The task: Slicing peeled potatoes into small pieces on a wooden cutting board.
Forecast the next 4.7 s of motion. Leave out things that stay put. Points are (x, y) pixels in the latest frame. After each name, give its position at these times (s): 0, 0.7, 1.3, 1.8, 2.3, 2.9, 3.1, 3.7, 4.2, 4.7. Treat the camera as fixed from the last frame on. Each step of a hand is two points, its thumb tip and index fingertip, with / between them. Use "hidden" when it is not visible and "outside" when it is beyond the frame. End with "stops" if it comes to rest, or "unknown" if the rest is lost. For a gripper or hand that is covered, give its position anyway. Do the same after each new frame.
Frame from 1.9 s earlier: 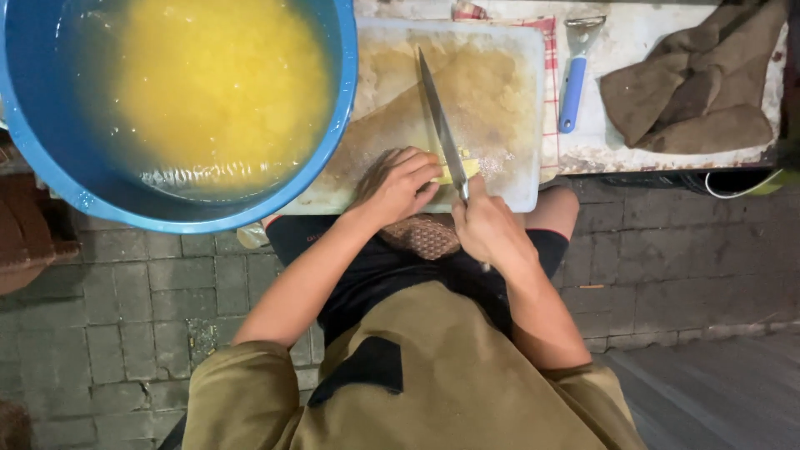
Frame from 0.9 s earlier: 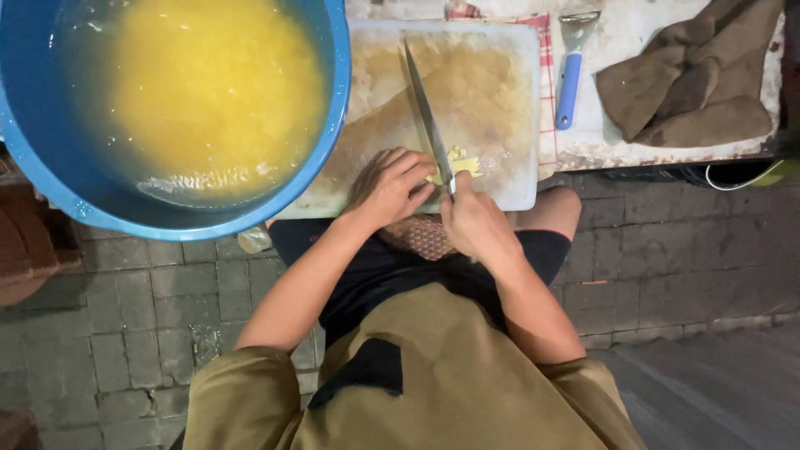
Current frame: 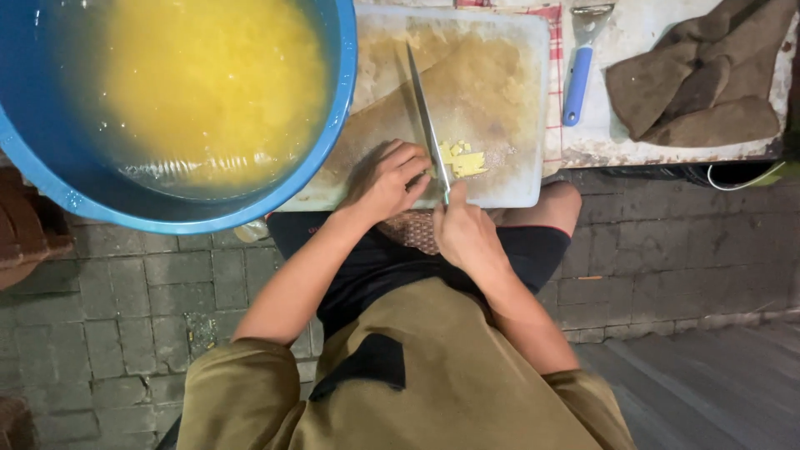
large kitchen knife: (436, 150) (442, 154) (485, 190) (535, 222) (492, 189) (460, 190) (457, 195) (324, 218) (506, 204) (475, 217)
peeled potato strips cut into bits: (460, 162) (462, 163) (489, 162) (478, 168) hidden hidden hidden hidden hidden hidden
left hand: (428, 175)/(430, 169) (434, 173)/(433, 170) (498, 194)/(507, 188) (474, 155)/(456, 119) (502, 150)/(492, 116) (475, 139)/(474, 109) (467, 139)/(471, 113) outside (209, 28)/(203, 31) (240, 151)/(208, 80)
right hand: (438, 209)/(451, 207) (448, 208)/(460, 197) (508, 246)/(526, 227) (548, 265)/(543, 243) (482, 229)/(483, 206) (458, 226)/(458, 201) (446, 232)/(449, 206) (383, 301)/(374, 263) (518, 256)/(520, 225) (488, 266)/(486, 239)

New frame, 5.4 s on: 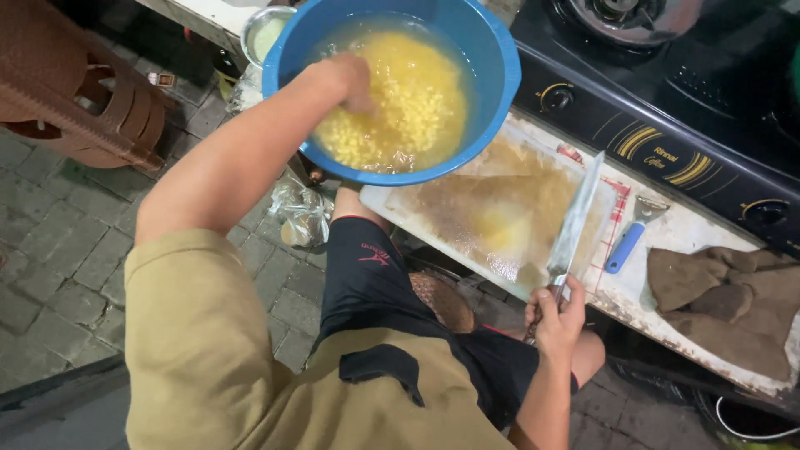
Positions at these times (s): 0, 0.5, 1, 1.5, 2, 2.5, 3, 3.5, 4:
large kitchen knife: (566, 247) (555, 232) (550, 234) (551, 235) (551, 236) (552, 236) (553, 234) (553, 235) (576, 247)
peeled potato slice: hidden hidden hidden (441, 94) (426, 88) (412, 81) (406, 101) (397, 144) (401, 53)
left hand: (377, 118)/(346, 94) (379, 169)/(370, 143) (440, 145)/(427, 77) (433, 103)/(436, 80) (409, 116)/(416, 81) (397, 83)/(395, 31) (398, 86)/(401, 100) (401, 130)/(395, 128) (398, 53)/(398, 48)
right hand: (545, 290)/(558, 279) (540, 268)/(553, 253) (539, 266)/(547, 254) (539, 266)/(549, 255) (539, 268)/(549, 257) (541, 268)/(551, 256) (541, 268)/(552, 254) (542, 267)/(552, 253) (553, 284)/(565, 269)

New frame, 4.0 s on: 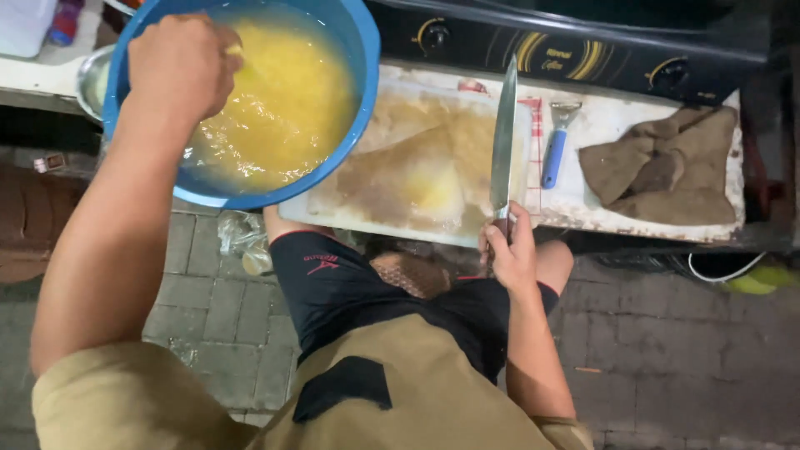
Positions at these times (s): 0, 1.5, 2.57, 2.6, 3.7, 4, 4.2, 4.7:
large kitchen knife: (500, 181) (463, 212) (458, 201) (456, 201) (454, 202) (449, 196) (447, 181) (450, 204)
peeled potato slice: (236, 56) (450, 189) (446, 187) stops
left hand: (232, 59)/(231, 52) (449, 194)/(446, 194) (444, 202)/(444, 195) (444, 202)/(444, 195) (442, 200)/(442, 197) (442, 196)/(443, 194) (441, 197)/(444, 194) (438, 196)/(438, 196)
right hand: (491, 226)/(499, 207) (475, 264)/(472, 229) (468, 246)/(466, 211) (467, 246)/(465, 211) (462, 247)/(462, 211) (455, 241)/(455, 207) (453, 227)/(453, 191) (459, 248)/(458, 213)

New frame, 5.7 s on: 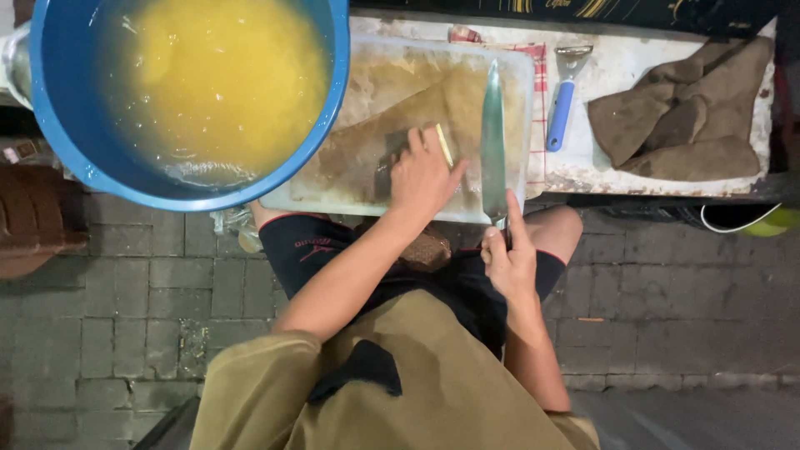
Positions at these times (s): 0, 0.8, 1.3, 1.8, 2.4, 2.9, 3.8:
large kitchen knife: (495, 181) (472, 198) (471, 195) (459, 157) (449, 146) (444, 146) (431, 141)
peeled potato slice: (442, 148) (443, 168) (439, 170) (440, 169) (440, 172) (436, 176) (429, 180)
left hand: (465, 166)/(430, 137) (439, 185)/(438, 173) (437, 183)/(435, 173) (440, 181)/(443, 169) (442, 182)/(441, 175) (439, 183)/(441, 174) (435, 185)/(438, 173)
right hand: (493, 228)/(507, 195) (479, 250)/(480, 210) (480, 246)/(479, 208) (471, 202)/(467, 157) (460, 197)/(459, 148) (455, 197)/(455, 147) (438, 195)/(442, 152)

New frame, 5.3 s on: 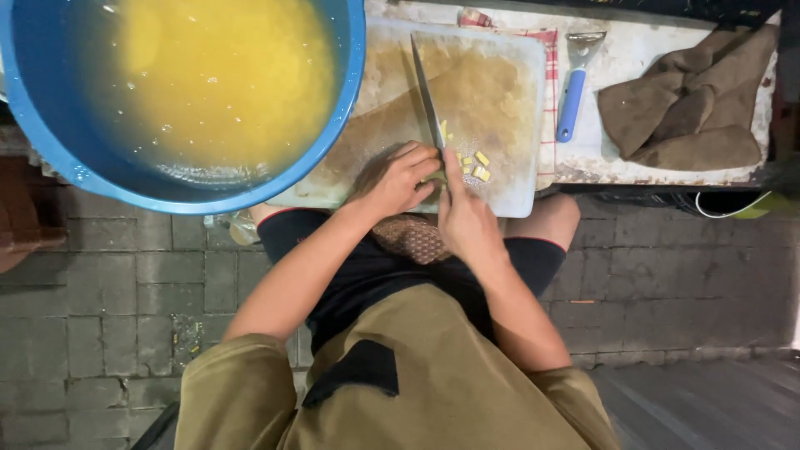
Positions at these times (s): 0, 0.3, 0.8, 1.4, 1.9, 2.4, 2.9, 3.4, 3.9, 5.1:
large kitchen knife: (436, 135) (443, 158) (437, 160) (425, 148) (421, 147) (423, 151) (486, 165) (484, 196) (528, 224) (449, 180)
peeled potato slice: (462, 167) (461, 165) (461, 160) (455, 159) (454, 159) (454, 158) (452, 166) (455, 136) (477, 166) hidden
left hand: (440, 179)/(442, 167) (429, 181)/(434, 170) (429, 179)/(433, 171) (422, 180)/(428, 172) (416, 182)/(423, 174) (417, 179)/(422, 176) (430, 163)/(439, 159) (499, 188)/(505, 188) (486, 163)/(450, 117) (458, 131)/(456, 105)
right hand: (445, 195)/(448, 148) (451, 213)/(454, 159) (444, 215)/(447, 162) (434, 208)/(438, 158) (430, 204)/(433, 155) (431, 211)/(434, 159) (493, 218)/(510, 190) (512, 260)/(536, 244) (532, 263)/(539, 231) (429, 235)/(455, 194)

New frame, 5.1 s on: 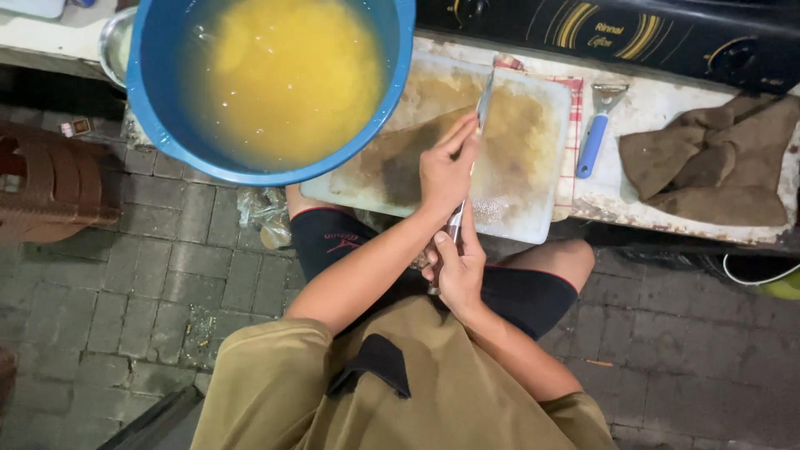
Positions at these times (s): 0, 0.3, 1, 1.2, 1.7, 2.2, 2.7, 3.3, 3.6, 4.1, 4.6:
large kitchen knife: (465, 188) (385, 150) (510, 198) (505, 208) (496, 201) (489, 207) (476, 208) (469, 211) (470, 209) (524, 184) (503, 202)
peeled potato slice: (234, 44) (234, 44) (234, 44) hidden hidden hidden (300, 29) (355, 74) (306, 64) hidden hidden
left hand: (477, 141)/(478, 119) (322, 12)/(354, 23) (313, 41)/(315, 40) (307, 37)/outside (254, 79)/(216, 37) (236, 19)/(227, 38) (323, 44)/(291, 11) (361, 93)/(348, 57) (310, 82)/(325, 53) (231, 99)/(235, 99) (282, 126)/(282, 101)
right hand: (440, 235)/(469, 202) (393, 220)/(400, 167) (502, 250)/(527, 208) (497, 256)/(520, 216) (491, 250)/(510, 212) (487, 252)/(503, 214) (474, 253)/(489, 216) (470, 257)/(482, 219) (471, 256)/(483, 219) (516, 232)/(536, 198) (498, 243)/(515, 207)

